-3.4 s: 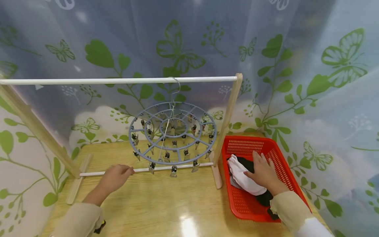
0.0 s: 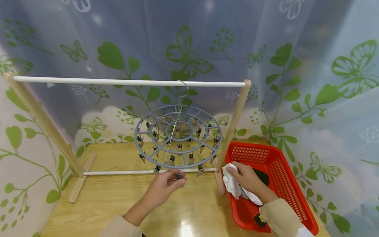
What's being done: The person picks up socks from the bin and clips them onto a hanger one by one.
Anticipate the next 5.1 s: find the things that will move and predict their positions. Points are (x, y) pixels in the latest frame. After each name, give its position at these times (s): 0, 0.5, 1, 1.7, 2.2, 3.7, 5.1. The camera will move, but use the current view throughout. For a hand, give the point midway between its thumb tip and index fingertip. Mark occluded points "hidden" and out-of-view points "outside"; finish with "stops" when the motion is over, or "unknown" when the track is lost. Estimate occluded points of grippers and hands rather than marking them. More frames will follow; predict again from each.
white sock: (235, 184) (227, 184) (221, 191) (213, 197) (207, 199) (196, 201) (194, 201)
right hand: (226, 163) (218, 171) (212, 179) (201, 184) (196, 187) (192, 189) (189, 185)

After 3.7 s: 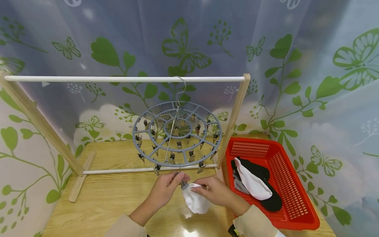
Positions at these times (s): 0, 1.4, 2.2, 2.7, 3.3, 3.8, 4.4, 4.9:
white sock: (197, 199) (195, 198) (197, 197) (191, 192) (176, 190) (149, 181) stops
left hand: (187, 173) (187, 173) (187, 172) (181, 168) (167, 163) (166, 172) (177, 163) (173, 167)
right hand: (192, 187) (190, 183) (190, 182) (194, 178) (187, 172) (180, 178) (192, 188) (236, 165)

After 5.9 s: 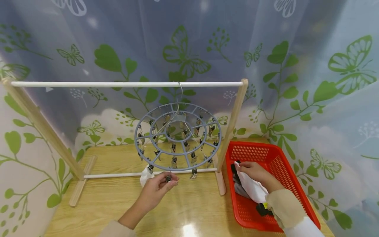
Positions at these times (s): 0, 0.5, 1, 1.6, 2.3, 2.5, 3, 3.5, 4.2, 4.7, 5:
white sock: (252, 186) (250, 186) (249, 185) (247, 184) (238, 182) (235, 178) (228, 183) (221, 186) (211, 192) (201, 201) (199, 198)
right hand: (236, 164) (234, 167) (235, 168) (236, 168) (233, 163) (230, 163) (219, 170) (210, 175) (200, 183) (195, 183) (193, 186)

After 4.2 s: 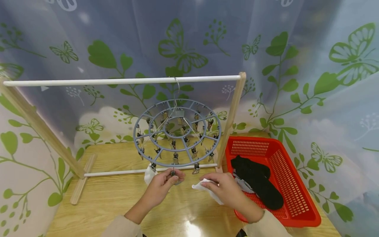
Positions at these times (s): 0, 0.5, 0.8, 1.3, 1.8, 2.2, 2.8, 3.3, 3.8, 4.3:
white sock: (210, 190) (199, 198) (197, 195) (195, 194) (192, 195) (191, 197) (190, 196) (189, 194) (182, 187) (174, 185)
left hand: (182, 172) (182, 173) (183, 173) (184, 174) (184, 175) (183, 174) (184, 174) (183, 171) (178, 169) (170, 167)
right hand: (199, 180) (195, 180) (192, 183) (189, 181) (188, 182) (187, 182) (189, 179) (189, 179) (195, 174) (191, 170)

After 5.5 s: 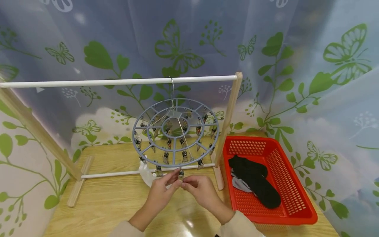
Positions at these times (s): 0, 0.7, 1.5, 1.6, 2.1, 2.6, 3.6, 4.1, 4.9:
black sock: (260, 185) (260, 185) (260, 185) (260, 185) (260, 185) (260, 185) (253, 181) (254, 182) (250, 181)
left hand: (181, 172) (183, 169) (186, 171) (185, 170) (186, 173) (187, 176) (183, 172) (183, 171) (184, 175)
right hand: (181, 180) (178, 182) (197, 175) (201, 174) (220, 165) (234, 157) (246, 165) (250, 168) (244, 167)

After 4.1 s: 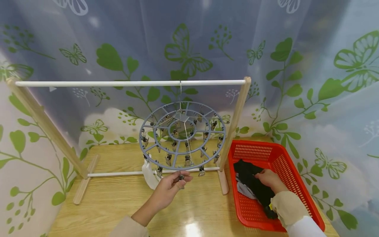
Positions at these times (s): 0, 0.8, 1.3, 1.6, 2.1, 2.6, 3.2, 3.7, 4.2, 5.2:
black sock: (259, 187) (256, 186) (255, 185) (253, 185) (252, 187) (242, 183) (232, 185) (227, 190) (221, 195) (212, 198)
right hand: (255, 172) (249, 172) (248, 169) (246, 170) (243, 170) (237, 164) (225, 169) (218, 175) (211, 178) (199, 182)

